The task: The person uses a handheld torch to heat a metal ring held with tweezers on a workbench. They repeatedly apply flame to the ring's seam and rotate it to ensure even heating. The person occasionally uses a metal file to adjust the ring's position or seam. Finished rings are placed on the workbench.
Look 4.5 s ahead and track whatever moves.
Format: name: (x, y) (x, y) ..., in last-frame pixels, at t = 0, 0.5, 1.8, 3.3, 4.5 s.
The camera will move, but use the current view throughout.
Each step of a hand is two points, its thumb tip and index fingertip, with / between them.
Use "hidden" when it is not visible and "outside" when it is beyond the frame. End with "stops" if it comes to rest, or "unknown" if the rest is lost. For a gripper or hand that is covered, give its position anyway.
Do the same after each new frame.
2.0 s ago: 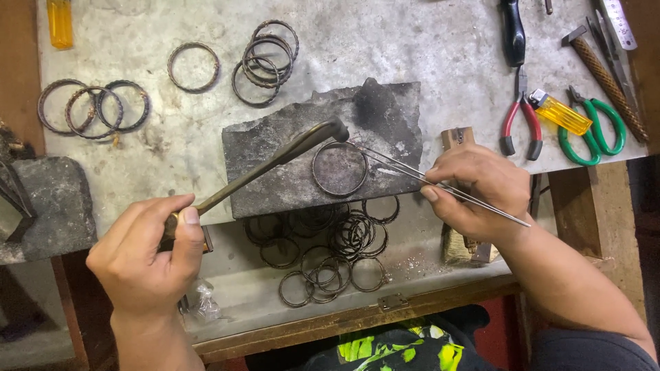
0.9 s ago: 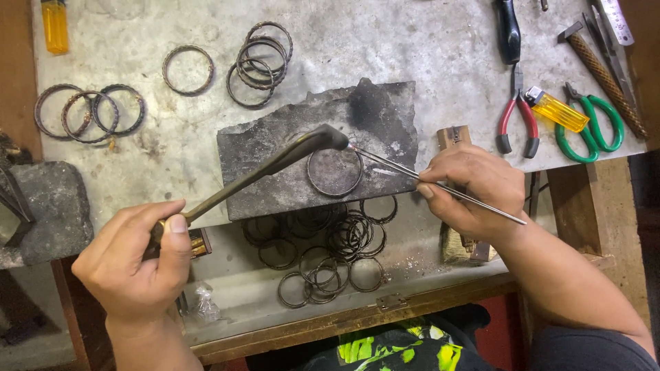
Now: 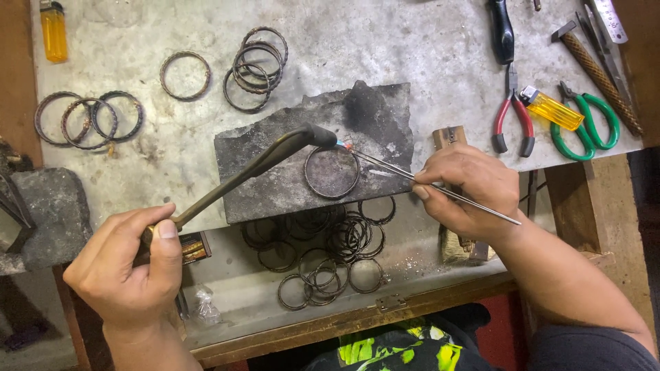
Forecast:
left hand: (160, 218)/(170, 209) (159, 218)/(168, 208) (176, 217)/(182, 207) stops

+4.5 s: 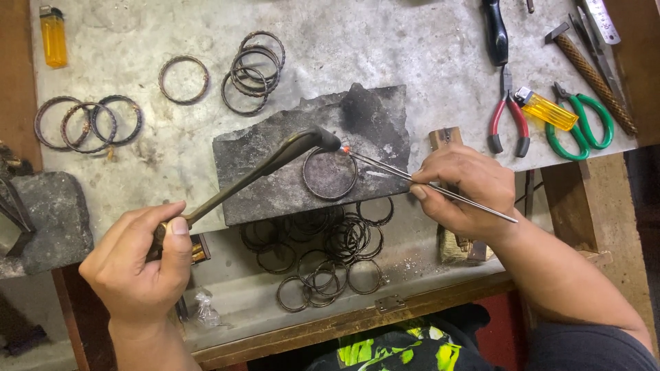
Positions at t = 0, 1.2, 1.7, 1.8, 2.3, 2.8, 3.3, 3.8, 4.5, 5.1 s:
handheld gas torch: (242, 183) (233, 175) (179, 144) (180, 144) (172, 143) (112, 127) (97, 128) (232, 193) (235, 199) (239, 199)
long metal tweezers: (433, 185) (433, 186) (436, 183) (435, 183) (439, 206) (418, 99) (327, 69) (447, 174) (437, 178) (437, 177)
dark metal ring: (330, 173) (330, 173) (330, 172) (330, 173) (331, 216) hidden hidden hidden hidden hidden
dark metal ring: (255, 69) (255, 69) (255, 69) (255, 69) (255, 69) (255, 69) (253, 73) (346, 151) stops
left hand: (176, 219)/(181, 208) (168, 218)/(172, 206) (119, 218)/(130, 205) (120, 218)/(131, 205) (115, 222)/(125, 208) (79, 224)/(89, 208) (63, 224)/(78, 212) (161, 226)/(171, 218) (156, 230)/(162, 222) (162, 230)/(168, 221)
right hand: (414, 186)/(416, 180) (412, 187)/(416, 180) (417, 185)/(422, 173) (415, 187)/(420, 172) (415, 209)/(415, 208) (376, 108)/(374, 98) (303, 83)/(304, 71) (421, 182)/(420, 170) (427, 184)/(429, 171) (427, 183)/(428, 171)

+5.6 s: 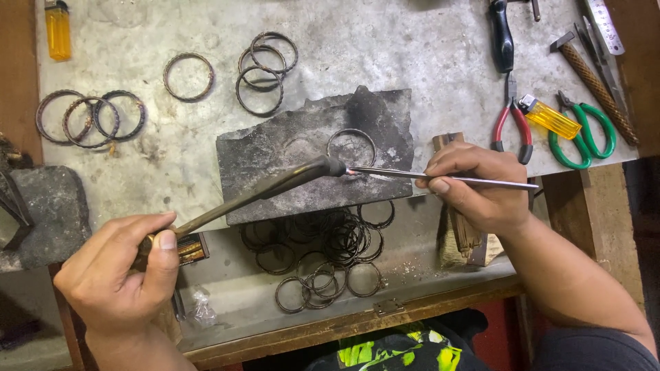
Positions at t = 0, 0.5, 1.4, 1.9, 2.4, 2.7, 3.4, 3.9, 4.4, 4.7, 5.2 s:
handheld gas torch: (243, 199) (234, 194) (238, 196) (244, 198) (241, 195) (243, 196) (239, 192) (241, 194) (241, 184) (245, 189) (248, 192)
long metal tweezers: (442, 178) (441, 180) (443, 181) (443, 181) (443, 181) (443, 180) (442, 181) (444, 188) stops

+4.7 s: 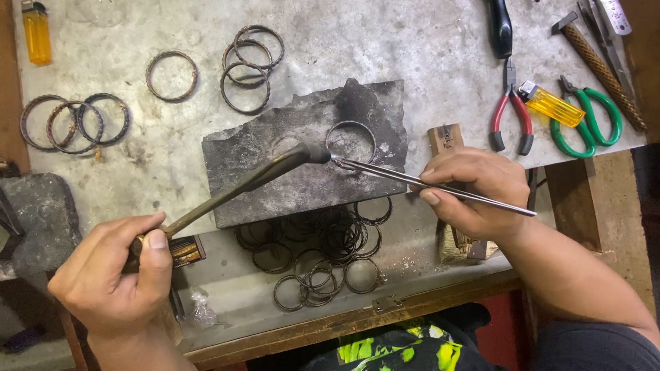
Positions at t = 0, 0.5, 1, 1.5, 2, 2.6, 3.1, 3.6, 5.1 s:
handheld gas torch: (232, 191) (236, 194) (237, 194) (225, 195) (235, 199) (237, 193) (237, 194) (229, 189) (225, 179)
long metal tweezers: (438, 188) (437, 185) (437, 183) (437, 185) (437, 184) (438, 184) (437, 184) (439, 185) (435, 175)
dark metal ring: (351, 145) (350, 145) (351, 146) (351, 145) (351, 145) (351, 144) (351, 145) (351, 145) (327, 169)
left hand: (152, 227)/(158, 216) (157, 229)/(164, 219) (158, 229)/(164, 219) (140, 234)/(148, 222) (157, 232)/(162, 221) (157, 229)/(164, 219) (158, 229)/(165, 219) (149, 229)/(156, 217) (145, 225)/(154, 213)
right hand: (425, 191)/(427, 178) (421, 189)/(423, 175) (425, 187)/(423, 175) (423, 188)/(424, 176) (422, 187)/(424, 176) (422, 187)/(423, 176) (422, 187)/(423, 176) (424, 190)/(424, 177) (419, 180)/(425, 164)

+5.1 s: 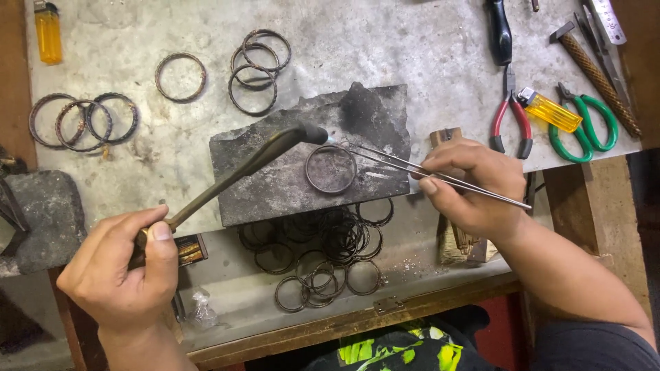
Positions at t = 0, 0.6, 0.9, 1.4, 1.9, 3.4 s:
handheld gas torch: (232, 178) (237, 183) (240, 181) (241, 181) (239, 180) (209, 176)
left hand: (153, 222)/(162, 211) (158, 224)/(166, 213) (163, 220)/(170, 212) (165, 220)/(171, 211) (165, 219)/(172, 211) (137, 224)/(145, 213)

